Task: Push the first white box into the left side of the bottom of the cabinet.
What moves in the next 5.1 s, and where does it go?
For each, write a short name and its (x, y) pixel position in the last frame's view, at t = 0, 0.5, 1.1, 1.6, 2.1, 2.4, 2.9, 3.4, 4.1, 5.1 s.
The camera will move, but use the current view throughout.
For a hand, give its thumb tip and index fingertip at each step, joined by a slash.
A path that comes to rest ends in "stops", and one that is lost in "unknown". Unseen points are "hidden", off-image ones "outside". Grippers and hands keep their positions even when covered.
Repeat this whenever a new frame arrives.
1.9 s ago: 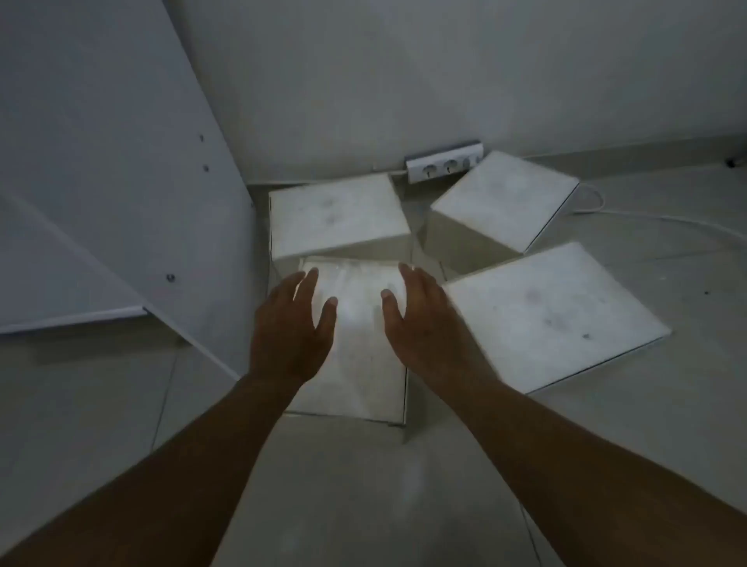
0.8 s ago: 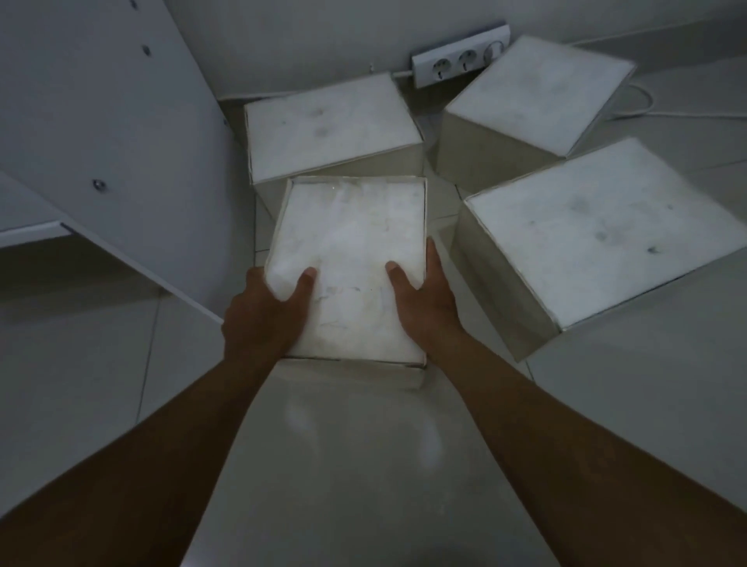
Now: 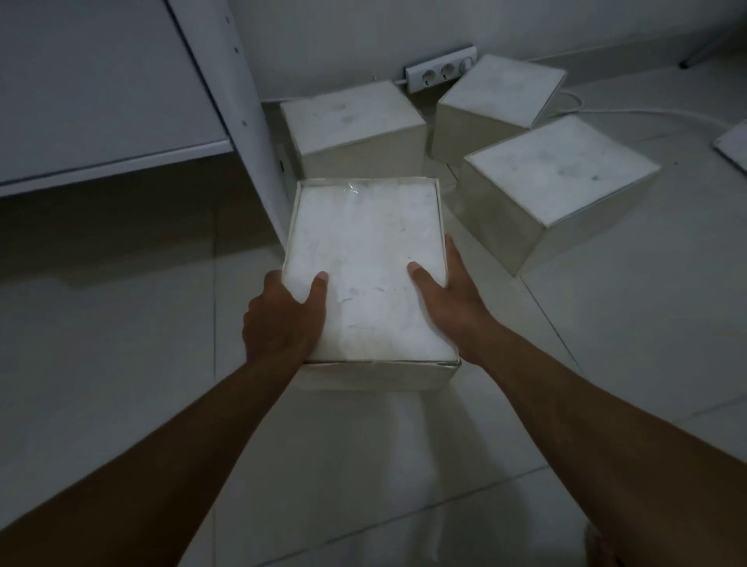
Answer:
white cardboard box: (369, 278) (304, 370) (202, 393) (193, 383) (168, 370) (193, 330) (205, 268) (208, 231) (210, 218) (197, 242)
left hand: (321, 270)/(284, 276) (256, 351)/(212, 348) (150, 399)/(109, 405) (198, 487)/(188, 370) (186, 464)/(172, 377) (211, 400)/(196, 328) (223, 320)/(213, 275) (219, 275)/(211, 237) (221, 258)/(210, 222) (405, 157)/(388, 129)
right hand: (413, 259)/(445, 232) (357, 353)/(399, 316) (248, 367)/(290, 321) (204, 430)/(233, 354) (199, 460)/(228, 365) (243, 388)/(238, 349) (247, 310)/(237, 278) (235, 268)/(230, 239) (240, 255)/(226, 219) (485, 162)/(493, 131)

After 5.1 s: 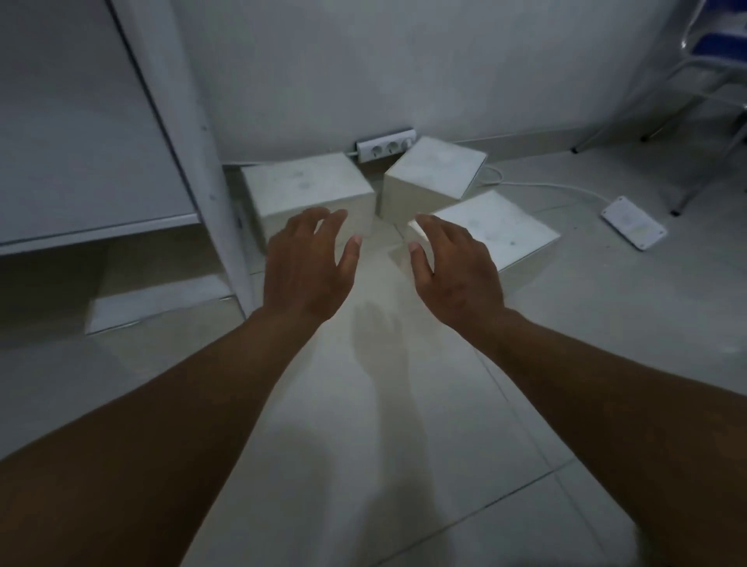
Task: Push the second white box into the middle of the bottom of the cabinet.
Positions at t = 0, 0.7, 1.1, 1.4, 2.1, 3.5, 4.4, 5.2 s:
white cardboard box: (496, 234) (496, 234) (496, 234) (443, 267) (423, 250) (263, 341) outside outside
left hand: (354, 237)/(339, 212) (498, 180)/(472, 171) (478, 229)/(443, 218) (478, 240)/(428, 233) (470, 217)/(410, 212) (131, 373)/(46, 329) outside outside
right hand: (417, 242)/(423, 217) (531, 171)/(525, 157) (505, 213)/(511, 200) (501, 218)/(507, 206) (494, 195)/(496, 180) (255, 323)/(339, 276) outside outside/(9, 451)

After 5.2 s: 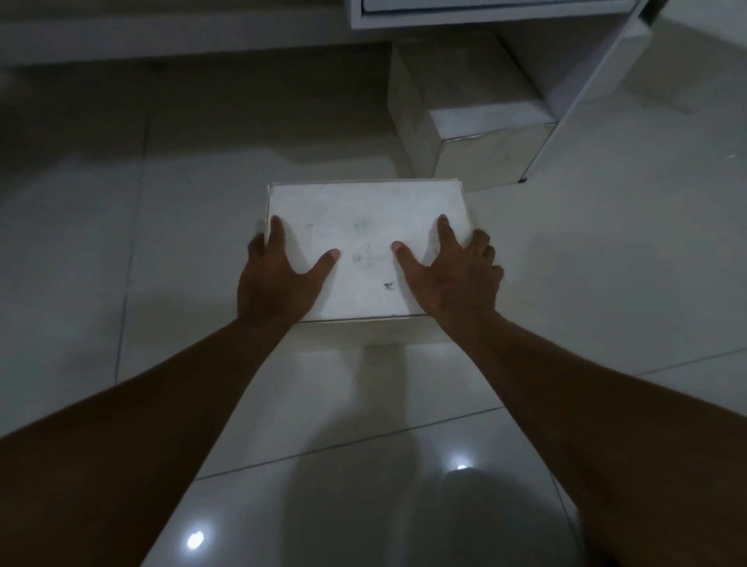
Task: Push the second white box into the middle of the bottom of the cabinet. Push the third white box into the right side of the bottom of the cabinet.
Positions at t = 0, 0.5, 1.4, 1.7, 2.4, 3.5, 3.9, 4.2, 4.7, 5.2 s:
white cardboard box: (368, 260) (364, 254) (384, 216) (382, 205) (374, 148) (364, 118) (356, 108) (356, 108) (356, 108) hidden
left hand: (336, 249)/(274, 214) (371, 320)/(364, 235) (414, 310)/(384, 228) (392, 282)/(375, 210) (398, 188)/(361, 144) (392, 167)/(363, 117) (487, 131)/(476, 88) (630, 82)/(618, 43) outside outside
right hand: (398, 244)/(447, 217) (372, 202)/(389, 168) (424, 260)/(435, 225) (417, 275)/(427, 220) (415, 191)/(456, 128) (416, 161)/(449, 114) (529, 126)/(544, 94) (704, 85)/(724, 48) outside outside

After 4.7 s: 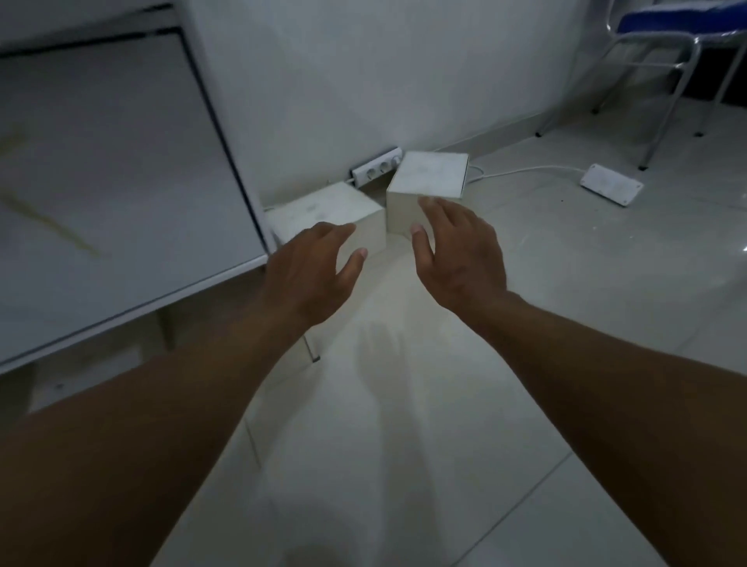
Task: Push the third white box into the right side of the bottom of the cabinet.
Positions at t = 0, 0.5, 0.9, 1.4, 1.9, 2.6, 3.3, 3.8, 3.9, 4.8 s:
white cardboard box: (427, 187) (427, 187) (427, 187) (427, 187) (427, 187) (429, 186) (434, 190) (455, 186) (460, 182) (493, 225)
left hand: (362, 247)/(350, 222) (478, 128)/(460, 117) (493, 138)/(477, 128) (459, 108)/(445, 110) (450, 132)/(436, 132) (429, 174)/(398, 172) (433, 177)/(399, 183) (450, 176)/(415, 174) (454, 170)/(418, 166) (482, 213)/(427, 198)
right hand: (420, 227)/(428, 201) (537, 130)/(541, 111) (536, 141)/(539, 127) (490, 103)/(490, 93) (464, 128)/(460, 121) (430, 159)/(426, 152) (435, 163)/(436, 157) (461, 157)/(473, 147) (468, 152)/(483, 141) (514, 191)/(537, 170)

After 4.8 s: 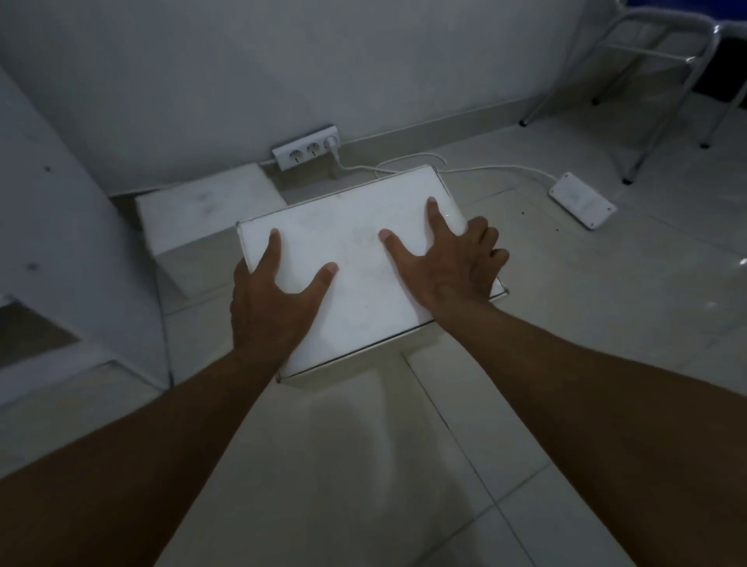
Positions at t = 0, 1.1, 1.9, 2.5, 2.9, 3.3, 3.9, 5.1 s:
white cardboard box: (364, 271) outside outside outside outside outside outside outside
left hand: (330, 263)/(268, 228) outside outside outside outside outside outside outside
right hand: (388, 231)/(437, 200) outside/(85, 427) outside outside outside outside outside outside

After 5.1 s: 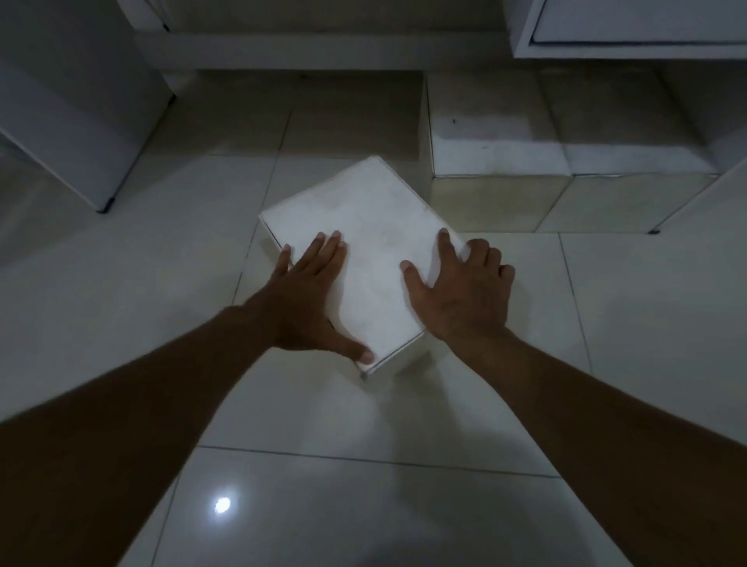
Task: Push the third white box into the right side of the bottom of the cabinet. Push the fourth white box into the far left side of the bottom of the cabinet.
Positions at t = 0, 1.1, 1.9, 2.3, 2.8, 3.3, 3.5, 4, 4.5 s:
white cardboard box: (371, 263) (366, 230) (365, 170) (368, 151) (369, 137) (369, 134) (373, 126) (373, 126) hidden
left hand: (370, 355)/(343, 238) (383, 312)/(356, 236) (385, 234)/(358, 164) (387, 208)/(360, 142) (388, 190)/(363, 127) (386, 192)/(369, 130) (415, 185)/(409, 137) (716, 67)/(713, 24) outside
right hand: (409, 264)/(450, 235) (386, 307)/(393, 251) (401, 230)/(446, 167) (399, 206)/(455, 149) (403, 189)/(453, 149) (407, 187)/(450, 146) (452, 177)/(469, 144) outside outside

